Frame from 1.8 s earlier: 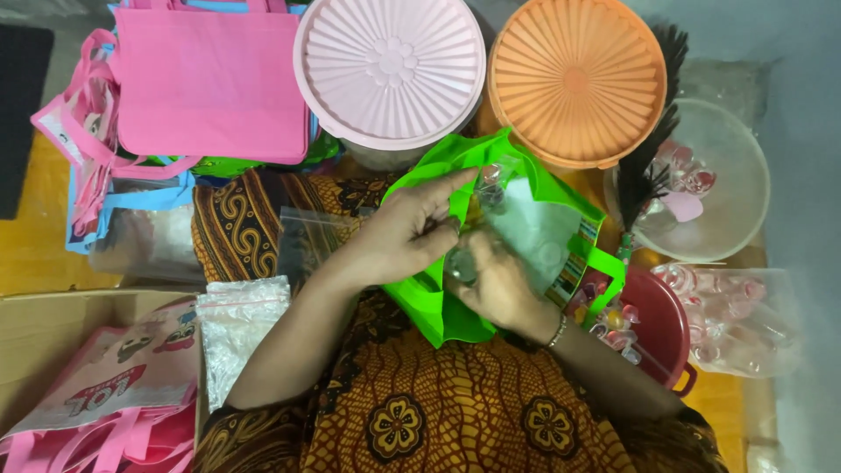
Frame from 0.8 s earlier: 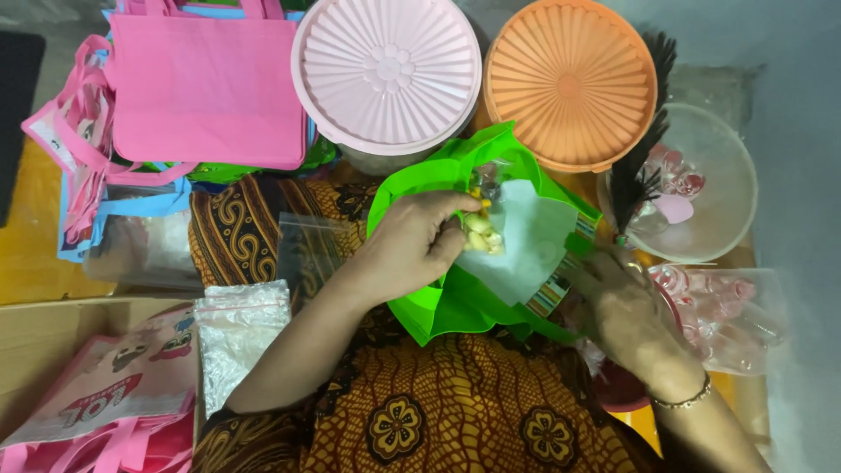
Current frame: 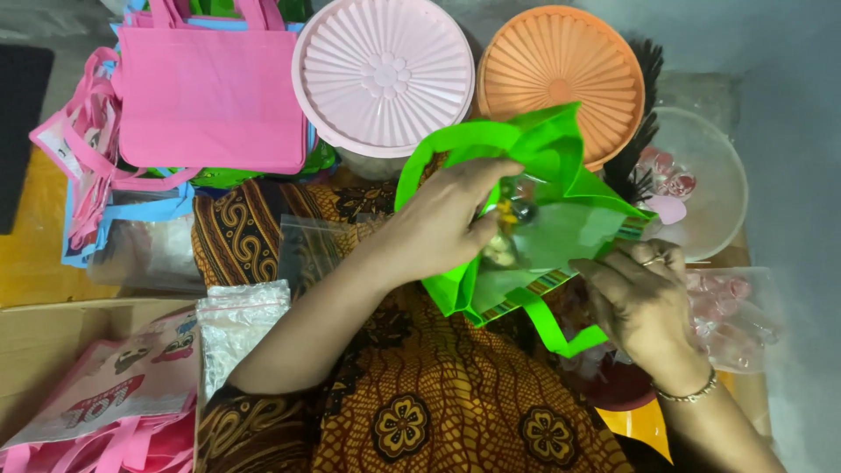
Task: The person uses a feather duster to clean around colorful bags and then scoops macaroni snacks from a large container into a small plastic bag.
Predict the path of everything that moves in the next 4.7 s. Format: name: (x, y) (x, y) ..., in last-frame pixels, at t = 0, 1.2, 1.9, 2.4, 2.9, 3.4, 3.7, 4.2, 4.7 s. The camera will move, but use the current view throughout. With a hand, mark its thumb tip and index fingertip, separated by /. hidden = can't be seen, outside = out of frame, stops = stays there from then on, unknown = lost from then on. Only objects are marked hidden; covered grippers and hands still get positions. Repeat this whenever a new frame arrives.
green cartoon frog tote bag: (526, 223) (621, 235) (618, 233) (604, 234) (606, 241) (606, 264) (604, 271) (593, 275) (590, 276)
left hand: (493, 214)/(521, 166) (585, 236)/(650, 190) (578, 241)/(642, 185) (576, 257)/(640, 182) (575, 257)/(576, 259) (574, 261)/(569, 272) (575, 271)/(566, 280) (578, 300)/(549, 302) (539, 324)/(576, 219)
right hand: (587, 271)/(575, 268) (602, 248)/(606, 255) (604, 248)/(614, 258) (596, 250)/(613, 250) (604, 257)/(614, 261) (609, 273)/(624, 271) (658, 279)/(667, 248) (666, 318)/(652, 216) (639, 290)/(655, 283)

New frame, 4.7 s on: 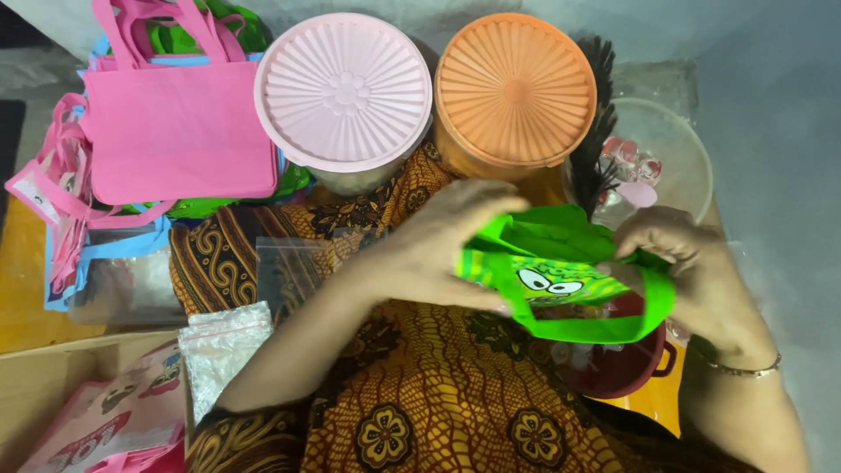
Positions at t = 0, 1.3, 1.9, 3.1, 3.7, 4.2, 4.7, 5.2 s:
green cartoon frog tote bag: (552, 263) (450, 188) hidden (329, 63) (324, 84) stops
black feather duster: (591, 155) (591, 155) (670, 112) (407, 86) (342, 89) (515, 83) (459, 142) (377, 70)
left hand: (504, 313)/(529, 209) (452, 168)/(474, 124) unknown
right hand: (604, 272)/(616, 263) (608, 223)/(606, 228) (615, 240)/(611, 252) (474, 234)/(482, 190) (458, 263)/(458, 214) (552, 230)/(557, 203) (516, 224)/(515, 190) (513, 247)/(505, 199)

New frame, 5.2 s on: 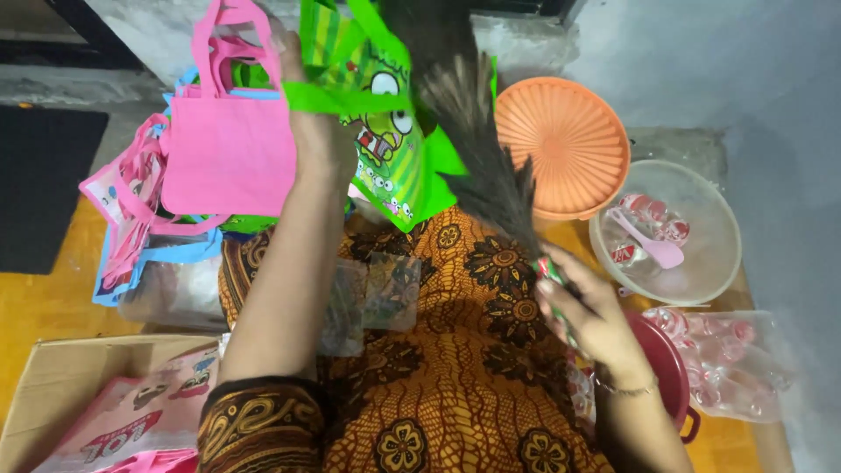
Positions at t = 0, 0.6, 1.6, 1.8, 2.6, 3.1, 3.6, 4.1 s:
green cartoon frog tote bag: (388, 125) (406, 133) (398, 128) (392, 130) (393, 122) (420, 108) (416, 103) (387, 99)
black feather duster: (467, 131) (504, 168) (505, 52) (482, 59) (491, 83) (376, 88) (378, 121) (344, 132)
left hand: (272, 45)/(291, 26) (379, 182)/(355, 125) (363, 177)/(355, 160) (400, 182)/(366, 160) (402, 181)/(370, 174) (393, 186)/(383, 131) (349, 135)/(342, 132) (344, 126)/(331, 120)
right hand: (547, 290)/(543, 243) (575, 260)/(566, 221) (472, 152)/(479, 126) (458, 147)/(471, 154) (461, 183)/(473, 195) (407, 206)/(417, 214) (432, 253)/(427, 232) (436, 287)/(431, 255)

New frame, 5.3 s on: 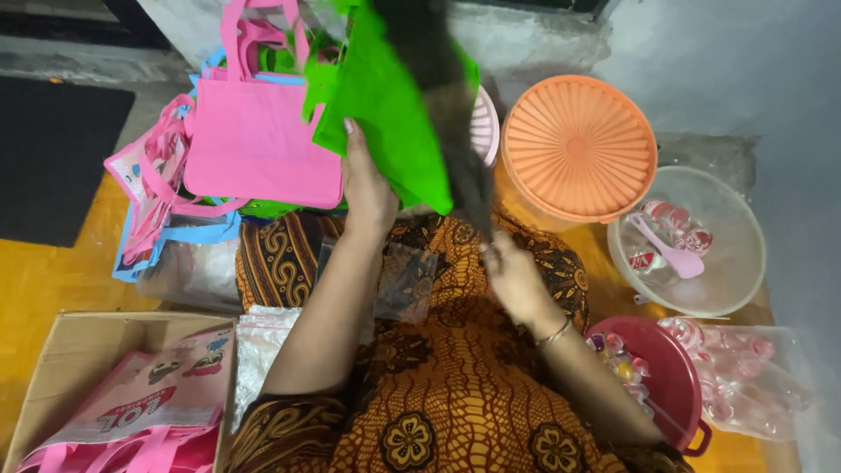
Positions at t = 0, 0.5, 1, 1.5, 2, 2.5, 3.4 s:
green cartoon frog tote bag: (388, 105) (423, 95) (427, 95) (396, 113) (404, 121) (397, 102) (411, 128)
black feather duster: (447, 105) (396, 108) (377, 114) (474, 110) (495, 125) (547, 148) (497, 130)
left hand: (350, 127)/(358, 119) (351, 104)/(341, 86) (359, 105)/(349, 81) (345, 35)/outside (411, 66)/(341, 34) (418, 35)/(408, 8) (413, 6)/(408, 14)
right hand: (484, 251)/(489, 227) (476, 264)/(473, 229) (473, 270)/(474, 229) (506, 260)/(510, 224) (519, 282)/(524, 246) (564, 279)/(562, 260) (541, 302)/(533, 257)

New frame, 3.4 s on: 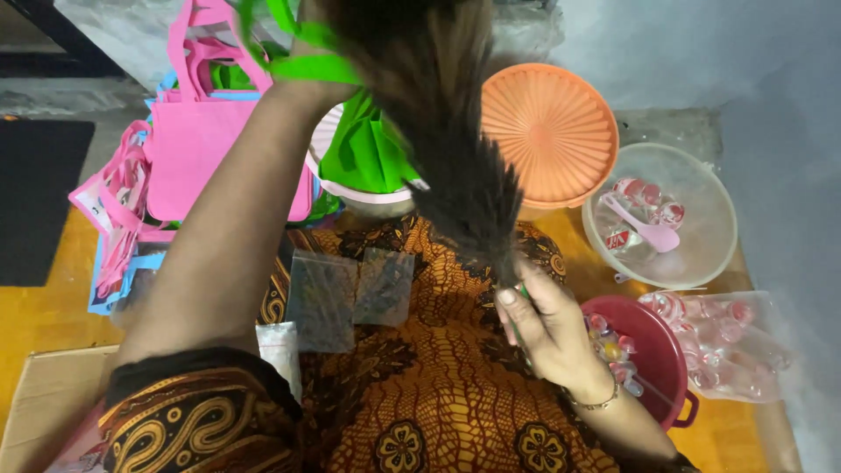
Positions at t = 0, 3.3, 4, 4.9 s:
green cartoon frog tote bag: (361, 131) (364, 121) (380, 138) hidden
black feather duster: (440, 125) (439, 127) (490, 115) (568, 230)
left hand: (350, 9)/(346, 18) (365, 18)/(334, 29) (395, 69)/(348, 51) unknown
right hand: (503, 291)/(492, 247) (480, 260)/(477, 238) (512, 258)/(520, 226) (560, 259)/(580, 258)

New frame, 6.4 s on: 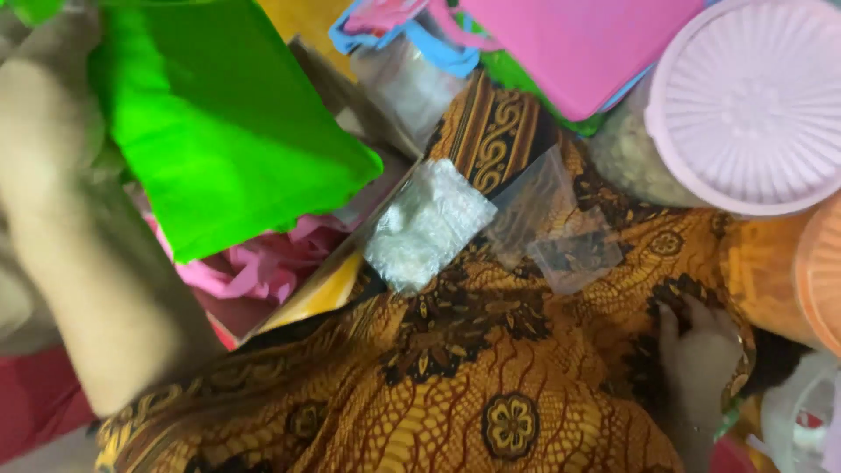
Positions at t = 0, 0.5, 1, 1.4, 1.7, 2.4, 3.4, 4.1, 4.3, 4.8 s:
green cartoon frog tote bag: (230, 125) (273, 173) (319, 134) (332, 151) (349, 142) (388, 158) stops
smaller clear zip bag: (576, 250) (576, 250) (576, 250) (576, 250) (576, 250) (576, 250) (576, 250) (626, 265) (684, 296) (667, 300)
larger clear zip bag: (532, 210) (532, 210) (532, 210) (532, 210) (532, 210) (532, 210) (536, 217) (610, 283) (639, 323) (643, 320)
left hand: (100, 12)/(67, 60) (201, 153)/(183, 183) (309, 134)/(249, 93) (332, 143)/(251, 74) (333, 154)/(293, 73) (450, 100)/(438, 38) (515, 231)/(528, 198) (631, 271)/(675, 255) (681, 317)/(729, 318) (713, 338)/(751, 288)
right hand: (667, 310)/(686, 299) (665, 309)/(683, 299) (673, 305)/(680, 298) (676, 301)/(688, 297) (667, 300)/(681, 300) (686, 297)/(692, 295) (685, 303)/(690, 300) (744, 336)/(776, 298) (755, 345)/(758, 270) (737, 316)/(722, 344)

